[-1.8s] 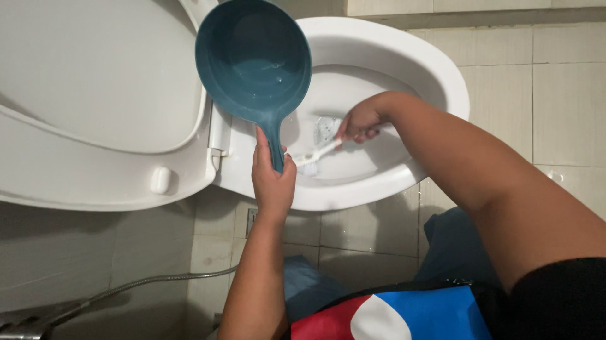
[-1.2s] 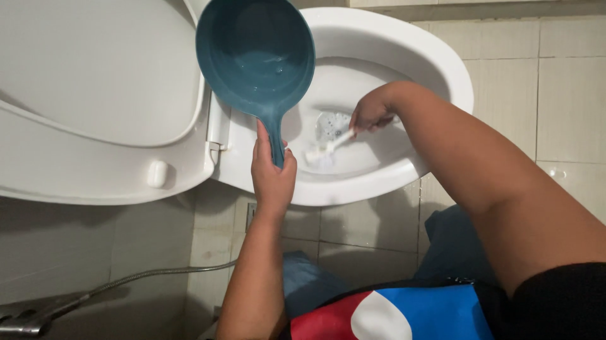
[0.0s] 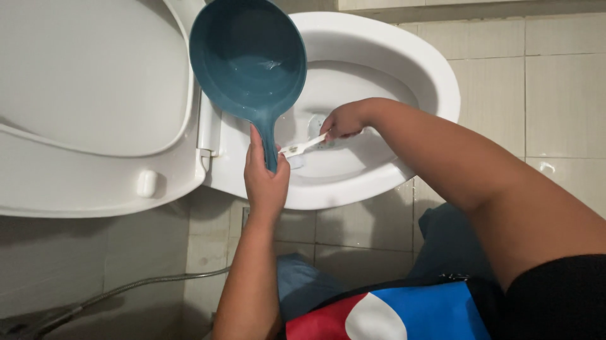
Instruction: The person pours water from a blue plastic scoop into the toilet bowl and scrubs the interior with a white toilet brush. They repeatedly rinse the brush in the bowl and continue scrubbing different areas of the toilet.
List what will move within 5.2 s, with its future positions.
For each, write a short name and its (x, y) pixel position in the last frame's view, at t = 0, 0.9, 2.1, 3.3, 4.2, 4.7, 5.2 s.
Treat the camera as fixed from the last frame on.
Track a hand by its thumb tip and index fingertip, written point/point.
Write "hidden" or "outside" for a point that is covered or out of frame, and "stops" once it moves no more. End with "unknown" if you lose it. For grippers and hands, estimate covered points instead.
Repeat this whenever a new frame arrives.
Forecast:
white toilet brush: (320, 140) (316, 135) (334, 91) (332, 93) (330, 91) (336, 105) (337, 103)
right hand: (330, 131)/(325, 130) (323, 130)/(318, 127) (342, 96)/(344, 100) (342, 95)/(341, 90) (340, 96)/(340, 94) (341, 101)/(342, 100) (342, 98)/(343, 98)

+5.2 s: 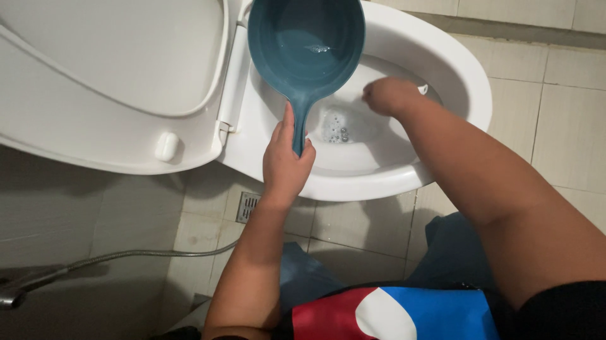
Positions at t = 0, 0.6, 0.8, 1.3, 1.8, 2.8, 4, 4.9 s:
white toilet brush: (364, 97) (361, 81) (359, 89) (360, 100) (360, 103) (351, 95) (353, 97) (368, 117)
right hand: (370, 93)/(369, 93) (368, 87)/(366, 85) (365, 93)/(365, 92) (367, 96)/(366, 96) (365, 96)/(368, 96) (355, 99)/(351, 90) (361, 96)/(358, 93) (376, 113)/(368, 111)

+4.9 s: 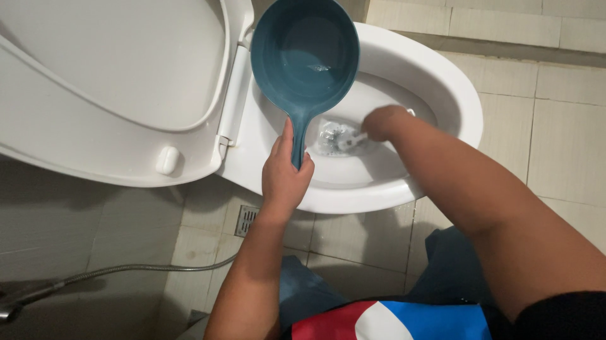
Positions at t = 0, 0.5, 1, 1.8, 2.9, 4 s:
white toilet brush: (365, 135) (359, 107) (354, 106) (356, 104) (357, 109) (355, 114)
right hand: (373, 131)/(366, 129) (365, 107)/(356, 103) (363, 102)/(359, 103) (369, 112)/(357, 103) (363, 110)/(361, 105) (360, 116)/(359, 115)

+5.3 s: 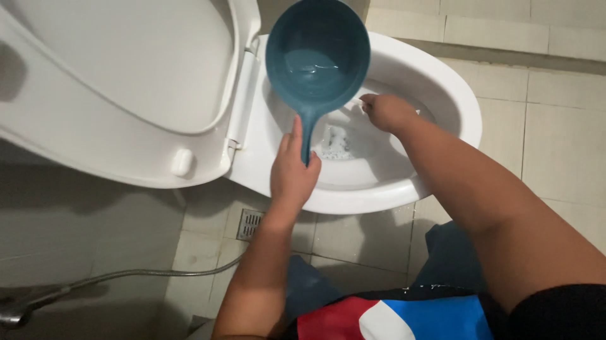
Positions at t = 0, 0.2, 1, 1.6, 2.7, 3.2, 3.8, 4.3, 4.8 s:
blue plastic water scoop: (317, 65) (316, 65) (293, 61) (283, 62) (318, 60) (318, 58) (315, 58) (312, 60) (302, 56)
white toilet brush: (363, 103) (363, 109) (349, 106) (347, 116) (352, 104) (350, 103) (351, 99) (347, 107) (348, 104)
left hand: (314, 156)/(297, 115) (312, 156)/(296, 116) (305, 149)/(282, 113) (305, 144)/(286, 124) (314, 146)/(302, 119) (313, 146)/(302, 120) (313, 145)/(302, 120) (311, 145)/(299, 119) (308, 144)/(294, 117)
right hand: (365, 106)/(364, 100) (364, 109)/(363, 107) (355, 110)/(351, 102) (354, 116)/(352, 114) (355, 104)/(355, 108) (354, 105)/(352, 107) (357, 103)/(353, 105) (352, 108)/(346, 104) (351, 107)/(347, 105)

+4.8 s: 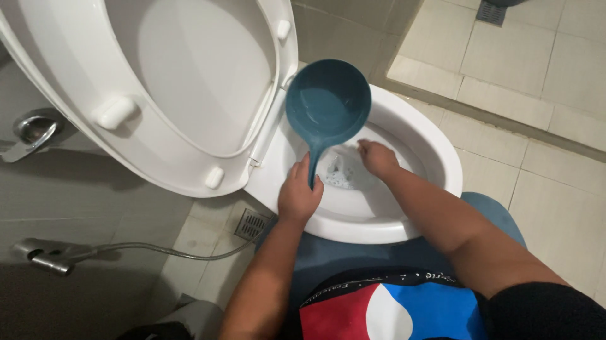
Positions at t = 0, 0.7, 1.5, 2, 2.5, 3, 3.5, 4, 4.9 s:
blue plastic water scoop: (327, 109) (327, 110) (316, 107) (320, 107) (321, 105) (315, 103) (317, 102) (315, 103) (349, 113)
white toilet brush: (358, 145) (361, 145) (347, 162) (354, 148) (342, 167) (338, 169) (347, 154) (368, 159) (426, 167)
left hand: (316, 179)/(310, 155) (315, 178)/(310, 155) (313, 177)/(305, 154) (315, 176)/(309, 153) (316, 175)/(308, 153) (315, 173)/(305, 151) (315, 172)/(308, 151) (314, 173)/(307, 151) (322, 178)/(322, 155)
right hand: (360, 149)/(357, 146) (361, 145)/(359, 147) (358, 156)/(356, 158) (356, 148)/(353, 144) (346, 169)/(341, 168) (343, 170)/(339, 166) (350, 155)/(345, 155) (367, 167)/(367, 167) (419, 167)/(424, 172)

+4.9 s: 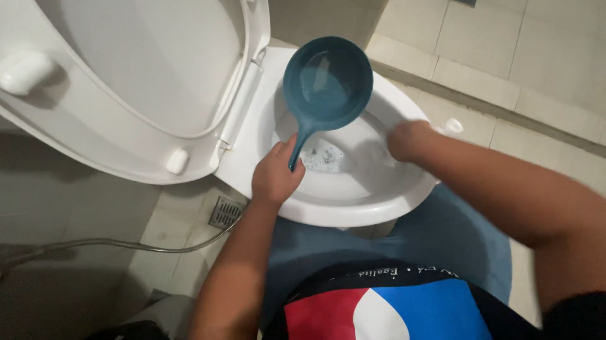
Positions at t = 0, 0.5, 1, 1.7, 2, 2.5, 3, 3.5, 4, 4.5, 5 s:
blue plastic water scoop: (326, 90) (322, 82) (321, 83) (300, 84) (304, 82) (304, 85) (307, 88) (336, 133) (355, 133) (363, 182) (397, 192)
white toilet brush: (402, 146) (335, 180) (333, 176) (341, 133) (337, 132) (332, 131) (338, 147) (387, 176) (385, 130) (381, 154) (338, 162)
left hand: (299, 160)/(298, 135) (300, 160)/(296, 132) (298, 158)/(298, 129) (295, 159)/(284, 131) (294, 156)/(286, 131) (294, 158)/(287, 134) (293, 157)/(290, 133) (360, 201)/(350, 197) (422, 171)/(392, 164) (444, 252)/(399, 237) (480, 260)/(424, 244)
right hand: (395, 146)/(401, 151) (340, 175)/(345, 177) (338, 173)/(342, 175) (349, 137)/(340, 128) (344, 136)/(334, 125) (345, 140)/(333, 129) (341, 146)/(338, 147) (387, 179)/(380, 164) (388, 132)/(381, 126) (390, 151)/(388, 147) (341, 159)/(339, 158)

